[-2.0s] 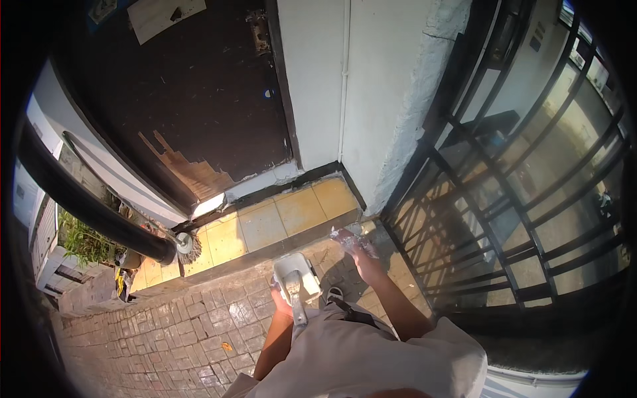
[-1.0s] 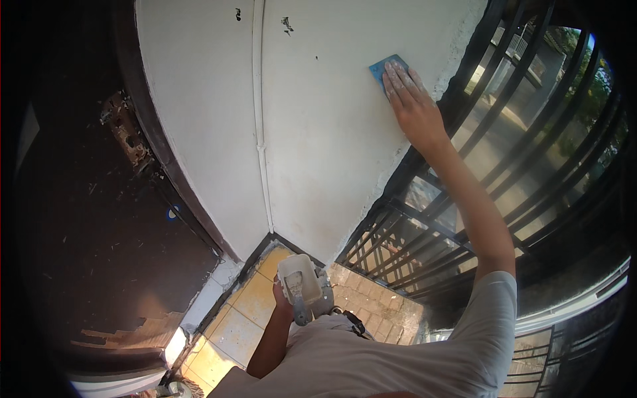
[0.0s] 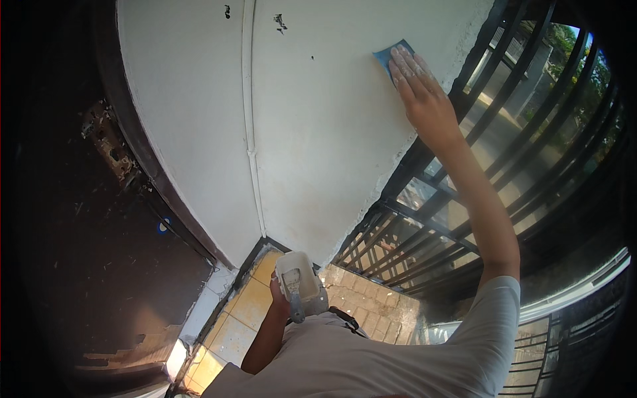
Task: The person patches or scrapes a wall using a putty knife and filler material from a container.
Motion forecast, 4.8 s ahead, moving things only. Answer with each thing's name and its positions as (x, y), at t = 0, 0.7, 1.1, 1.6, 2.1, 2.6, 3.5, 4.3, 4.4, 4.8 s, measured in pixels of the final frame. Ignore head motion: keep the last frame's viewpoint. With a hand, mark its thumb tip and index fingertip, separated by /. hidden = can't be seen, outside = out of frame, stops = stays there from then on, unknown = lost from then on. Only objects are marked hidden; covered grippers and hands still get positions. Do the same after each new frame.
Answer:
white plastic filler container: (297, 276) (296, 276) (295, 278) (292, 283) (288, 278) (290, 274) (294, 279) (285, 280) stops
putty knife with blue-grey handle: (294, 295) (295, 296) (295, 297) (293, 303) (287, 297) (290, 294) (294, 298) (287, 300) stops
blue sandpaper piece: (394, 57) (371, 75) (392, 58) (381, 87) (376, 88) (363, 28) (331, 97) (337, 241) (337, 265) (336, 265)
left hand: (279, 266)/(299, 258) (276, 267)/(291, 262) (277, 270)/(294, 262) (272, 276)/(288, 269) (267, 270)/(287, 261) (272, 266)/(292, 259) (275, 271)/(294, 264) (266, 276)/(284, 268) (264, 276)/(281, 267) (260, 278)/(277, 268)
right hand: (401, 91)/(392, 71) (387, 101)/(376, 82) (400, 85)/(395, 66) (389, 110)/(383, 92) (383, 113)/(376, 96) (379, 53)/(368, 33) (352, 116)/(341, 106) (344, 247)/(343, 241) (340, 265)/(342, 259) (338, 272)/(338, 268)

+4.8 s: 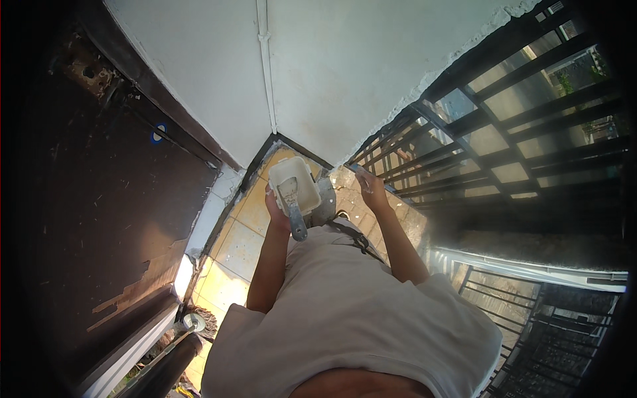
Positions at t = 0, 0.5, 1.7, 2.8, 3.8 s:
white plastic filler container: (294, 185) (298, 186) (299, 190) (301, 185) (308, 184)
putty knife with blue-grey handle: (294, 207) (296, 209) (299, 213) (300, 207) (306, 205)
blue sandpaper piece: (355, 169) (375, 94) (373, 109) (385, 70) (386, 105)
left hand: (270, 180)/(290, 169) (274, 180)/(293, 169) (278, 183)/(296, 171) (278, 180)/(299, 170) (284, 176)/(305, 166)
right hand: (357, 177)/(357, 172) (387, 117)/(378, 97) (384, 127)/(376, 111) (396, 91)/(385, 72) (399, 129)/(392, 110)

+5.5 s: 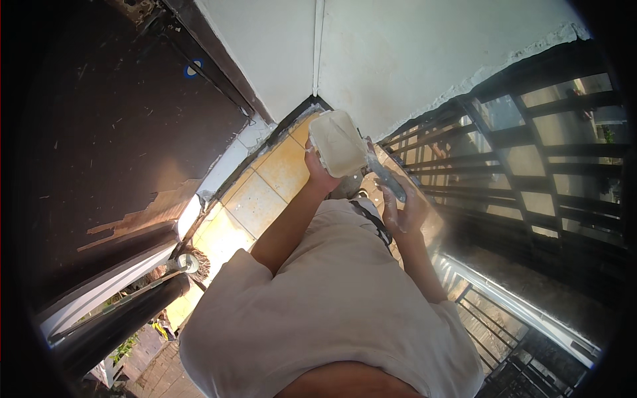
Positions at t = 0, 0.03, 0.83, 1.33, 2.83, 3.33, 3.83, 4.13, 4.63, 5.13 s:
white plastic filler container: (337, 143) (338, 143) (342, 136) (334, 135) (345, 140) (341, 135) (344, 133) (345, 127) (351, 131) (350, 133)
putty knife with blue-grey handle: (371, 162) (371, 161) (375, 182) (385, 157) (388, 169) (390, 163) (381, 165) (399, 149) (406, 150) (390, 169)
left hand: (307, 135)/(338, 121) (307, 135)/(337, 121) (318, 122)/(345, 116) (308, 126)/(332, 114) (318, 131)/(335, 124) (315, 130)/(329, 120) (315, 122)/(336, 114) (312, 119)/(334, 110) (320, 118)/(346, 110) (321, 117)/(349, 113)
right hand: (381, 186)/(387, 172) (380, 187)/(386, 173) (399, 210)/(390, 194) (415, 176)/(410, 175) (411, 176)/(409, 178) (421, 180)/(415, 180) (398, 186)/(395, 184) (417, 182)/(408, 178) (412, 188)/(402, 173) (398, 186)/(400, 187)

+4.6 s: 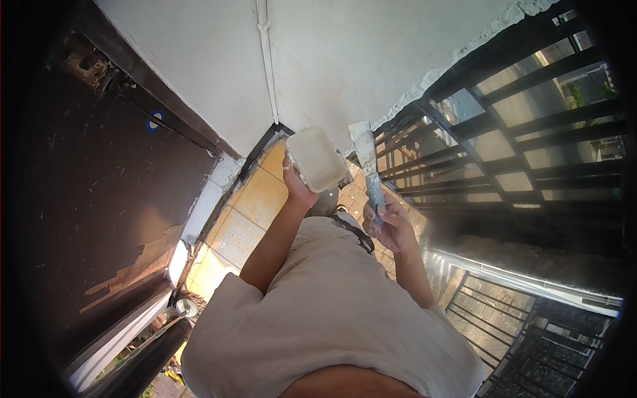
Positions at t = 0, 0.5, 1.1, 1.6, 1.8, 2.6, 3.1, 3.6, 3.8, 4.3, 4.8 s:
putty knife with blue-grey handle: (370, 170) (359, 190) (394, 134) (442, 93) stops
right hand: (382, 207)/(370, 193) (369, 205)/(373, 205) (401, 165)/(404, 144) (456, 128)/(450, 102) (455, 121)/(451, 98) (457, 123)/(454, 100) (463, 131)/(456, 104) (463, 127)/(455, 102) (463, 135)/(457, 102) (464, 126)/(458, 100) (464, 121)/(457, 98)

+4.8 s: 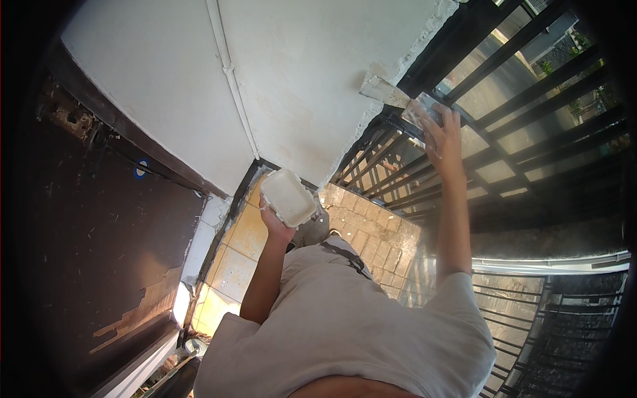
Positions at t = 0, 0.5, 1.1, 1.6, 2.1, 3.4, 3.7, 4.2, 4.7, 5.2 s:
white plastic filler container: (288, 197) (288, 198) (288, 199) hidden hidden (307, 206) (314, 210) (312, 216) (290, 206) (284, 205)
putty knife with blue-grey handle: (403, 101) (400, 107) (399, 110) (400, 108) (397, 115) (329, 223) (351, 214) (377, 164) (403, 112) (401, 108)
blue sandpaper piece: hidden hidden hidden hidden hidden hidden (341, 229) (338, 237) (318, 225) (313, 223)
right hand: (428, 126)/(415, 104) (426, 133)/(412, 107) (424, 135)/(411, 108) (425, 132)/(412, 108) (426, 143)/(409, 113) (342, 239)/(342, 223) (365, 234)/(368, 215) unknown

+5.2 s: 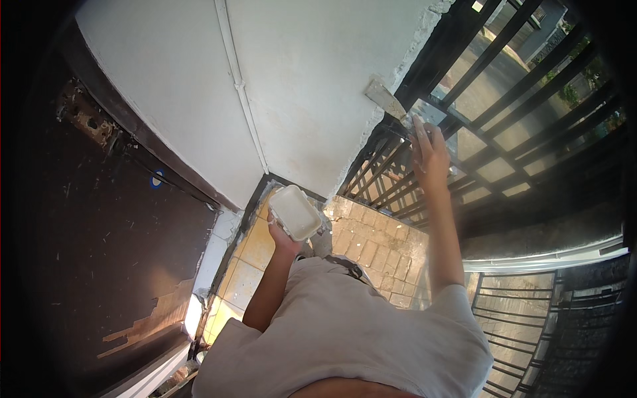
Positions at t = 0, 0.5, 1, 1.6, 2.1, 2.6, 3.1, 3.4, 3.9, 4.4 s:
white plastic filler container: (296, 213) (294, 212) (294, 214) (287, 218) (285, 216) (287, 216) (292, 217) (290, 216) (285, 221) (277, 227)
putty knife with blue-grey handle: (401, 114) (402, 111) (404, 109) (408, 104) (409, 103) (409, 106) (332, 203) (312, 230) (297, 240) (290, 246)
blue sandpaper piece: (323, 229) (321, 229) hidden hidden hidden hidden (321, 232) (319, 228) (316, 220) (329, 150)
left hand: (268, 208)/(286, 195) (267, 208)/(285, 195) (266, 212)/(284, 197) (259, 217)/(276, 203) (256, 216)/(274, 201) (260, 215)/(277, 200) (263, 217)/(283, 202) (264, 218)/(285, 202) (263, 223)/(282, 206) (258, 228)/(274, 211)
right hand: (416, 139)/(416, 117) (418, 136)/(418, 114) (420, 134)/(419, 113) (425, 132)/(424, 110) (424, 129)/(425, 108) (424, 133)/(426, 112) (350, 218)/(349, 200) (317, 245)/(320, 226) (336, 211)/(324, 228) (333, 166)/(338, 165)

